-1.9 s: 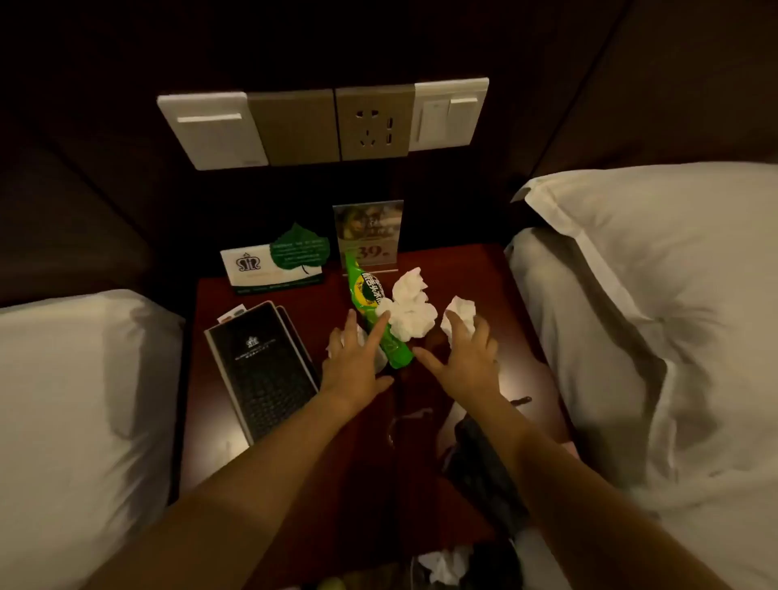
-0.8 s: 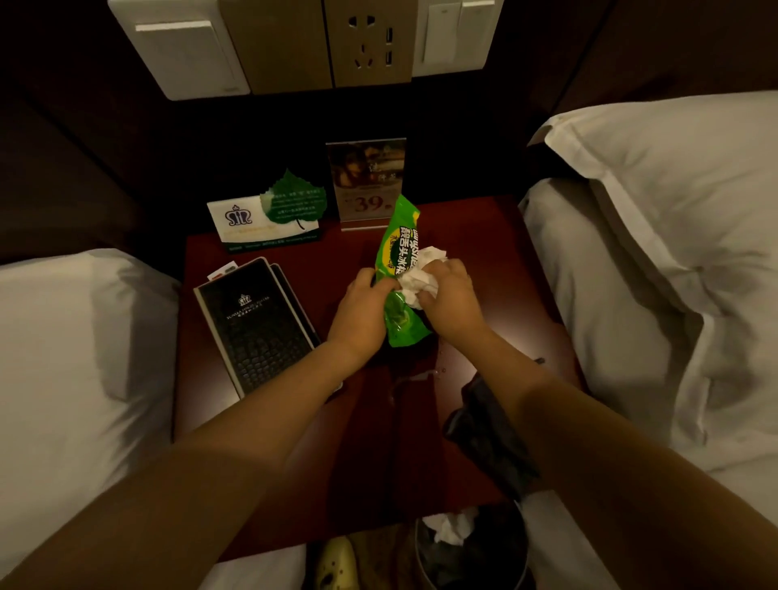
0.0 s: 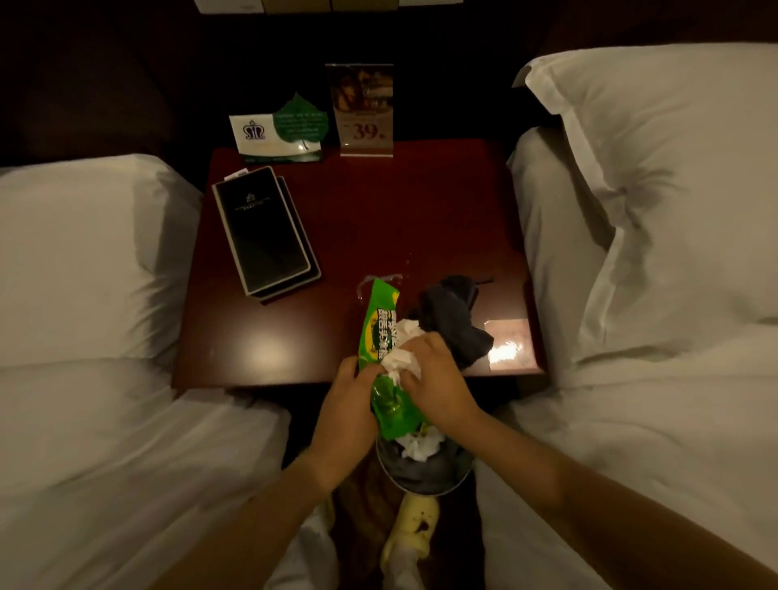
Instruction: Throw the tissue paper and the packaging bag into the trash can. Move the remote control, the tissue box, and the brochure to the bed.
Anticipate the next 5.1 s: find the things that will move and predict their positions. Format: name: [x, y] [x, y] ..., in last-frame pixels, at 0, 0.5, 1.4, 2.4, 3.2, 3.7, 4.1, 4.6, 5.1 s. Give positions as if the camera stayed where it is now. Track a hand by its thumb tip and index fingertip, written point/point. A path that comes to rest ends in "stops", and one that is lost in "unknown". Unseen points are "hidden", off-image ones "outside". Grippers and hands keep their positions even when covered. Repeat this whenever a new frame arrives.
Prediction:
green snack wrapper: [387, 359] [420, 460] [426, 440] [424, 440] [424, 440] [424, 440] [424, 440] hidden hidden
crumpled white tissues: [404, 353] [437, 456] [437, 428] [410, 438] [410, 438] hidden hidden hidden hidden
black leather remote control holder: [265, 232] [265, 232] [265, 232] [265, 232] [265, 232] [269, 235] [222, 240] [82, 290] [29, 307]
left hand: [388, 396]/[391, 366] [420, 499]/[426, 470] [419, 442]/[417, 400] [385, 305]/[375, 276] [271, 239]/[230, 194] [260, 232]/[218, 206] [214, 231]/[166, 204] [75, 279]/[8, 278] [7, 294]/outside
right hand: [403, 369]/[400, 349] [443, 477]/[439, 448] [445, 430]/[450, 405] [426, 295]/[442, 259] [289, 224]/[311, 198] [255, 208]/[291, 203] [213, 213]/[241, 217] [59, 254]/[82, 262] [2, 276]/[37, 267]

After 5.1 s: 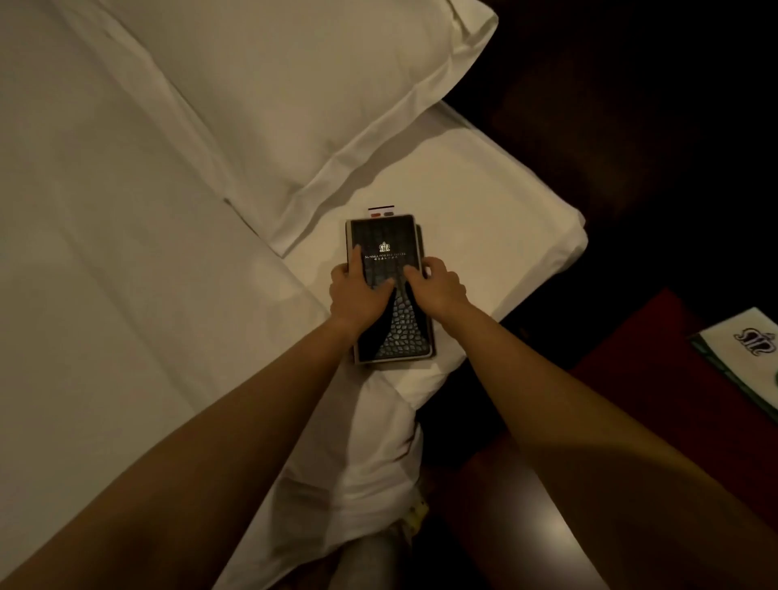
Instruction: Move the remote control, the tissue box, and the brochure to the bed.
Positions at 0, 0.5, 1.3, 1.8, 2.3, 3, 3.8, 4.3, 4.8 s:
white card stand with green leaf: [748, 356] [748, 356] [772, 369] [733, 352] [541, 294] [195, 318] [174, 337] stops
left hand: [393, 277]/[354, 244] [532, 307]/[516, 260] [760, 368]/[734, 307] [696, 337]/[696, 303] [492, 305]/[491, 266] [130, 355]/[133, 326] [252, 326]/[241, 285] [519, 356]/[513, 308] [759, 442]/[756, 389]
right hand: [407, 263]/[422, 259] [572, 317]/[610, 294] outside outside [594, 318]/[619, 289] [239, 316]/[239, 284] [316, 332]/[350, 287] [587, 387]/[648, 357] outside

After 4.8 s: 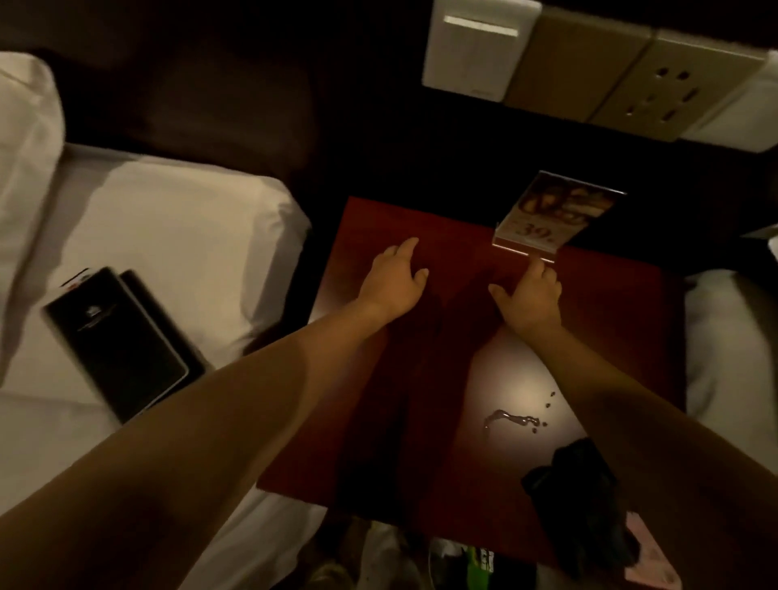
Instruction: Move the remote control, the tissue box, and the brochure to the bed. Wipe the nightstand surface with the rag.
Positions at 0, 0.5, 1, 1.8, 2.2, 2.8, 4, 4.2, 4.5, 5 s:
acrylic brochure stand marked 39: [553, 215] [543, 217] [475, 201] [61, 304] outside outside [72, 426] hidden hidden hidden
dark gray rag: [581, 505] [581, 505] [581, 505] [581, 505] [581, 505] [581, 505] [581, 505] [582, 486] [578, 474] [587, 415]
left hand: [425, 268]/[412, 233] [508, 228]/[508, 203] [443, 226]/[440, 208] [35, 326]/[53, 314] outside outside [450, 369]/[450, 336] [479, 364]/[480, 328] [479, 327]/[486, 293] [478, 325]/[482, 288]
right hand: [493, 284]/[535, 256] [543, 251]/[581, 224] [491, 235]/[517, 202] [113, 311]/[118, 268] outside outside [579, 433]/[592, 427] [577, 478]/[601, 454] [555, 471]/[589, 443] [571, 408]/[611, 392]

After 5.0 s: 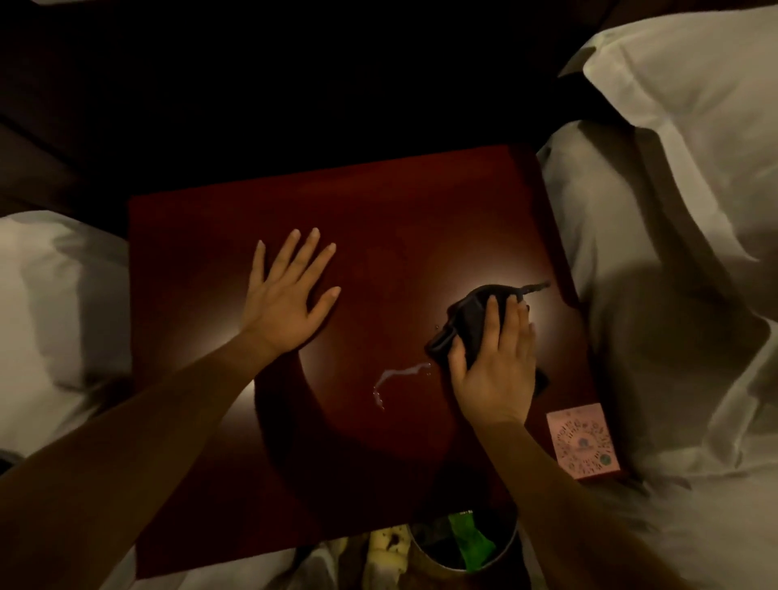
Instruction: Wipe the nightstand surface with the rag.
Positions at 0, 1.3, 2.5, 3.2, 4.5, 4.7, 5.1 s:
dark gray rag: [484, 335] [425, 191] [422, 371] [396, 425] [300, 207] [288, 232] [314, 312]
left hand: [335, 288]/[328, 244] [335, 290]/[330, 243] [311, 325]/[299, 276] [269, 363]/[260, 312] [273, 365]/[265, 316] [273, 366]/[265, 317] [260, 390]/[244, 342]
right hand: [460, 336]/[497, 301] [401, 193]/[414, 159] [395, 378]/[411, 332] [358, 444]/[383, 390] [272, 209]/[285, 171] [264, 242]/[269, 204] [286, 326]/[294, 286]

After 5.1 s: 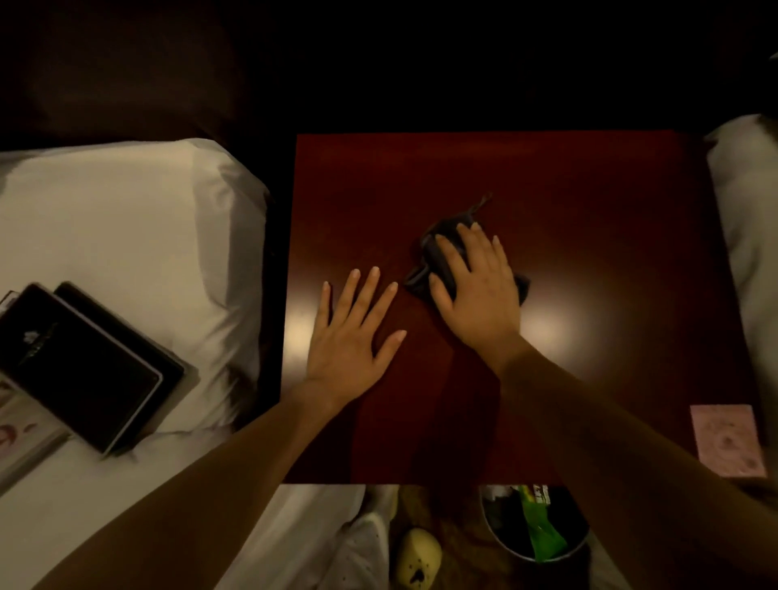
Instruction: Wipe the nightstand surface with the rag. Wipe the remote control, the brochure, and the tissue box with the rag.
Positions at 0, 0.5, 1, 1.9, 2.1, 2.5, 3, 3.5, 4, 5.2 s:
dark gray rag: [462, 264] [456, 387] [448, 403] [385, 236] [362, 223] [313, 216] [328, 170] [406, 192] [476, 282] [189, 477]
left hand: [398, 330]/[388, 283] [378, 365]/[365, 315] [375, 367]/[362, 319] [372, 369]/[358, 323] [372, 369]/[357, 323] [372, 367]/[358, 322] [373, 370]/[358, 322] [373, 370]/[359, 325] [372, 371]/[358, 324] [73, 459]/[87, 433]
right hand: [436, 272]/[444, 237] [427, 394]/[442, 350] [418, 407]/[438, 361] [363, 249]/[372, 210] [340, 236]/[349, 196] [287, 234]/[295, 193] [300, 183]/[316, 145] [379, 199]/[401, 164] [450, 286]/[474, 252] [162, 454]/[179, 431]

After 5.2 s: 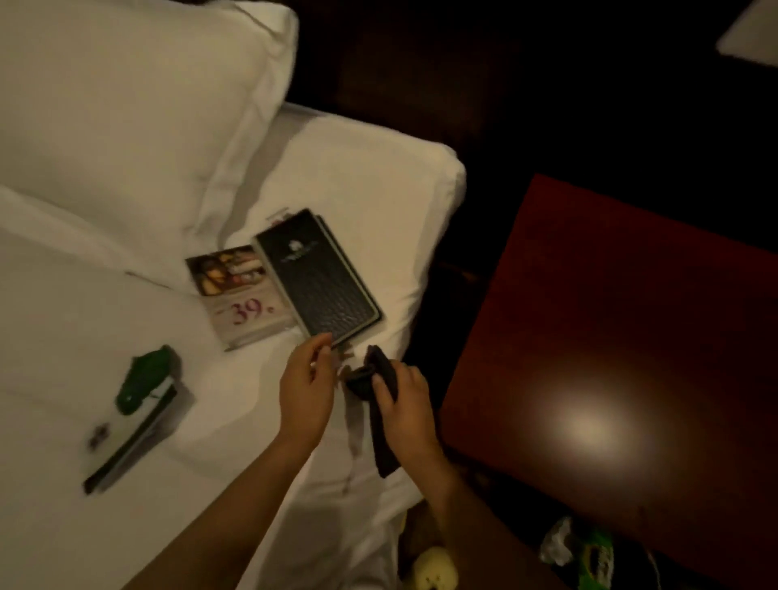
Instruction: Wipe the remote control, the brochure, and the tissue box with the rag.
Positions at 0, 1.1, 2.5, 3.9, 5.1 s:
black leather remote control holder: [317, 277] [317, 277] [317, 277] [320, 281] [225, 281]
acrylic brochure stand marked 39: [241, 296] [234, 289] [358, 191] [368, 188] [368, 188]
dark gray rag: [383, 401] [228, 290] [445, 175] [362, 213] [229, 261]
left hand: [323, 349]/[328, 335] [223, 331]/[237, 338] [381, 210]/[383, 204] [316, 290]/[298, 306] [197, 291]/[220, 294]
right hand: [376, 375]/[381, 364] [201, 265]/[220, 263] [453, 146]/[465, 135] [348, 194]/[345, 176] [201, 281]/[188, 260]

